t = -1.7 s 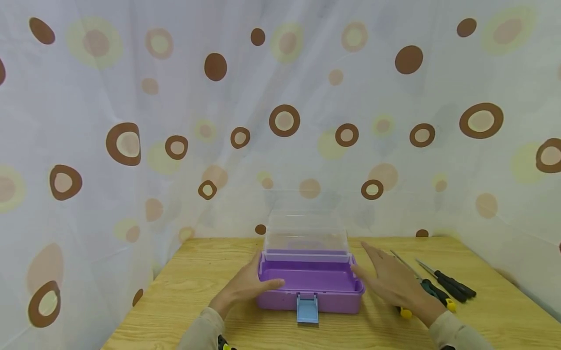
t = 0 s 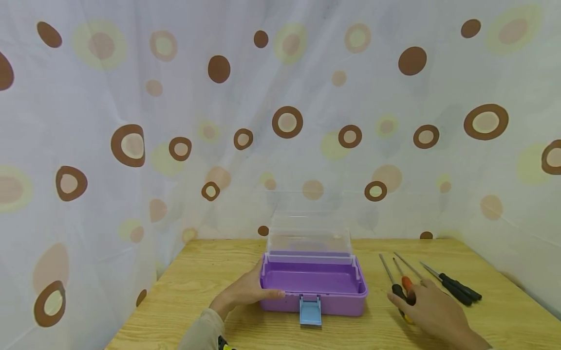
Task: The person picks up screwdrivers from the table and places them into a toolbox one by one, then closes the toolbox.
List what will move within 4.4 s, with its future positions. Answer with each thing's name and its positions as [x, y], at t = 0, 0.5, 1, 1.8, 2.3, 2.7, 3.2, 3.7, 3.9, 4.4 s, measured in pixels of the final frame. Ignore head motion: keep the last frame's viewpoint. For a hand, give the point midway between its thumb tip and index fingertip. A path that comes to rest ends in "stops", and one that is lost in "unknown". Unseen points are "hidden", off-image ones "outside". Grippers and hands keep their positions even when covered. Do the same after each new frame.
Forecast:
black screwdriver with yellow cap: [396, 289] [396, 290] [397, 289] [398, 282] [401, 277] [405, 266] [406, 258] [404, 249] [399, 248] [382, 250]
right hand: [400, 295] [397, 303] [407, 304] [405, 293] [410, 280] [418, 270] [422, 263] [426, 257] [420, 256] [406, 254]

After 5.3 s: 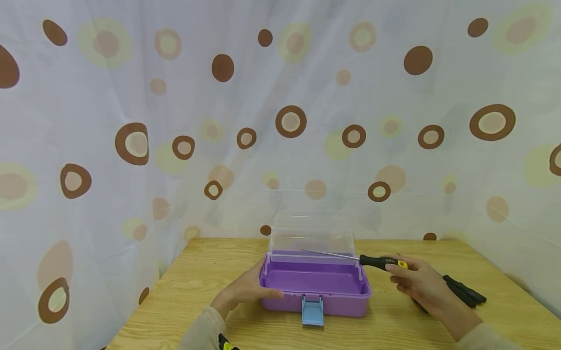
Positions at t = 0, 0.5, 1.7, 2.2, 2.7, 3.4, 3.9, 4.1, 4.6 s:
black screwdriver with yellow cap: [364, 260] [350, 264] [333, 273] [330, 289] stops
right hand: [385, 256] [373, 259] [352, 259] [355, 246] [361, 245] [367, 250] [377, 253] [380, 255] [391, 261]

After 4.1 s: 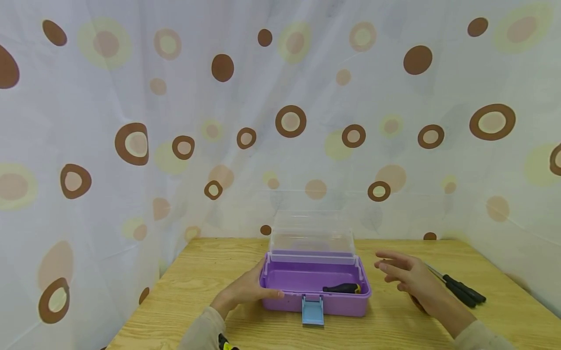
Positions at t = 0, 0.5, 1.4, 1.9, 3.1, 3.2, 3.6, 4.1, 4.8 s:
right hand: [380, 255] [391, 261] [412, 271] [419, 275] [419, 289] stops

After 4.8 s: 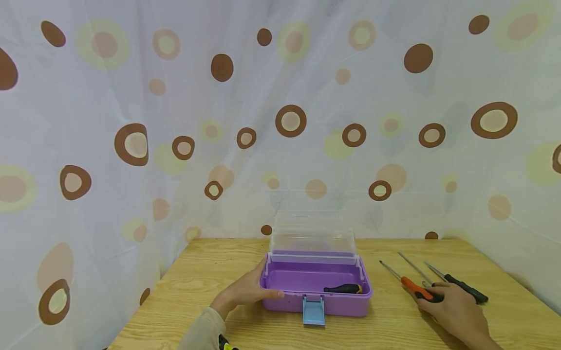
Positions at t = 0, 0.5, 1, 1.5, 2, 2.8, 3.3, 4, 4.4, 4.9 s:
orange and black screwdriver: [407, 282] [409, 275] [408, 266] [407, 260] [402, 261] [403, 257] [396, 259] [382, 260] [372, 260] [359, 261]
right hand: [420, 290] [422, 280] [427, 272] [423, 269] [425, 269] [431, 264] [425, 264] [410, 261] [400, 259] [386, 260]

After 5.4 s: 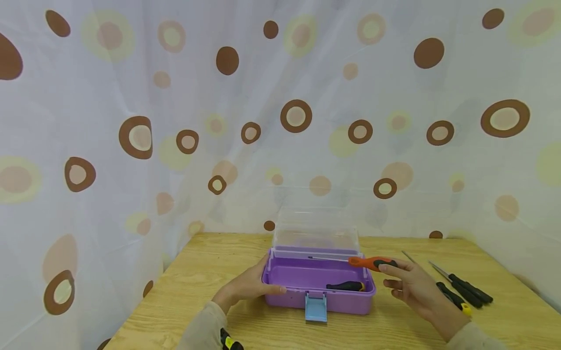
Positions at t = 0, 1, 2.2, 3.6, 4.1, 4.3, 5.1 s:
orange and black screwdriver: [355, 262] [342, 266] hidden hidden hidden hidden hidden
right hand: [382, 259] [367, 260] [371, 247] [376, 253] [388, 250] [392, 252] [411, 259]

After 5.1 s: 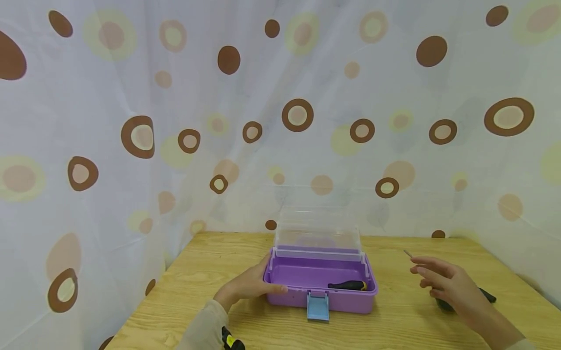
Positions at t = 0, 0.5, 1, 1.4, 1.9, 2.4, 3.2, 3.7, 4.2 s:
right hand: [414, 259] [426, 262] [436, 269] [437, 271] [440, 275] [438, 285] [437, 298] [438, 295] unknown

